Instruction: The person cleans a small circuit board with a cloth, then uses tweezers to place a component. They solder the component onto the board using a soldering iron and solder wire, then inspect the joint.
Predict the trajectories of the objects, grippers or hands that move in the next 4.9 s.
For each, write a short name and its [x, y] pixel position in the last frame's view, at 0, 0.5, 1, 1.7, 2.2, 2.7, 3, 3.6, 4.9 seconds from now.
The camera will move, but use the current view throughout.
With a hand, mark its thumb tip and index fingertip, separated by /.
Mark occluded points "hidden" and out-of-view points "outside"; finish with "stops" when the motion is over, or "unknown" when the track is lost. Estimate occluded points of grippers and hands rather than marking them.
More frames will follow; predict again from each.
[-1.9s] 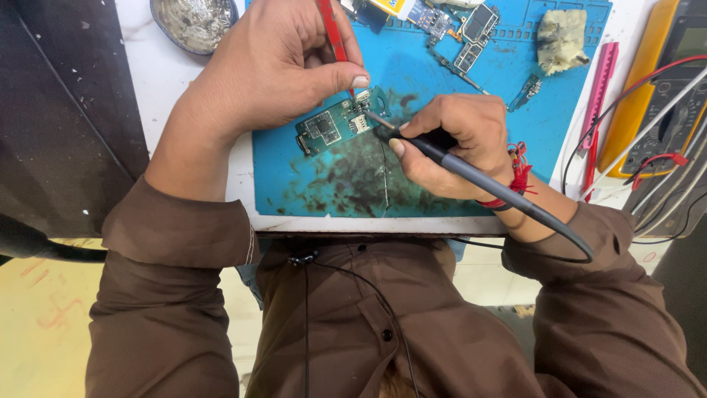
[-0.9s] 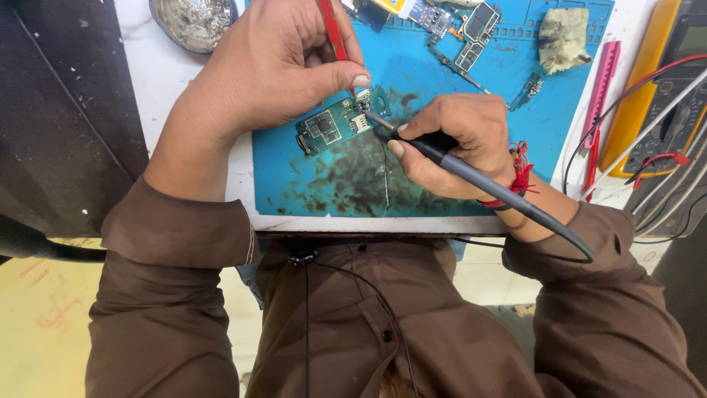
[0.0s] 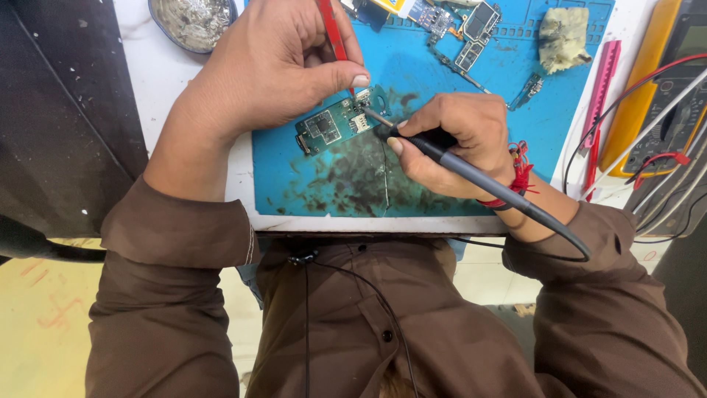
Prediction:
red tweezers: [334, 35] [334, 35] [334, 34] [334, 35] [334, 36] [334, 36] [334, 36] [334, 34] [356, 56]
gray soldering iron: [445, 158] [445, 159] [446, 158] [445, 159] [448, 161] [447, 161] [447, 160] [446, 160] [478, 116]
left hand: [364, 77]/[353, 69] [364, 77]/[353, 69] [364, 75]/[353, 67] [364, 75]/[354, 66] [365, 75]/[354, 67] [364, 76]/[353, 68] [364, 77]/[354, 67] [364, 76]/[352, 68] [351, 37]/[351, 34]
right hand: [396, 142]/[411, 132] [395, 143]/[411, 133] [395, 142]/[409, 130] [396, 143]/[412, 133] [396, 144]/[412, 134] [396, 144]/[412, 134] [396, 143]/[412, 133] [397, 144]/[412, 133] [426, 86]/[443, 90]

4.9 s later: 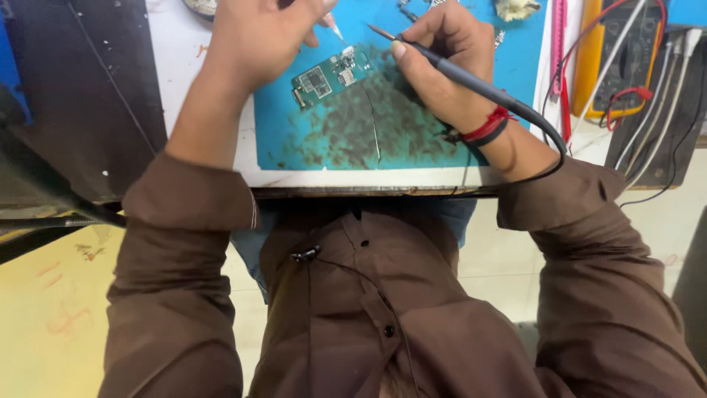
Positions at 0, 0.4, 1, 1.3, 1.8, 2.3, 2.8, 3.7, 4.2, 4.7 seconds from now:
small green circuit board: [329, 76] [337, 82] [348, 88] [344, 78] [334, 94] [343, 97] [352, 93] [333, 81] stops
red tweezers: [330, 21] [277, 76] [278, 146] [279, 167] [255, 101] [271, 115] [278, 129] [283, 117] [294, 108] [297, 107]
gray soldering iron: [447, 69] [470, 165] [404, 152] [379, 130] [390, 121] [388, 136] [391, 127] [422, 125] [415, 154] [411, 150]
left hand: [323, 2]/[325, 3] [306, 88]/[297, 78] [304, 138]/[318, 129] [302, 151]/[293, 128] [283, 92]/[284, 89] [298, 105]/[301, 113] [306, 120]/[315, 113] [325, 111]/[318, 100] [335, 95]/[329, 89] [337, 95]/[330, 87]
right hand: [397, 45]/[412, 49] [418, 139]/[430, 137] [360, 140]/[395, 90] [353, 114]/[370, 70] [369, 96]/[381, 54] [371, 113]/[373, 84] [349, 126]/[376, 77] [392, 114]/[410, 73] [380, 129]/[389, 121] [377, 127]/[387, 118]

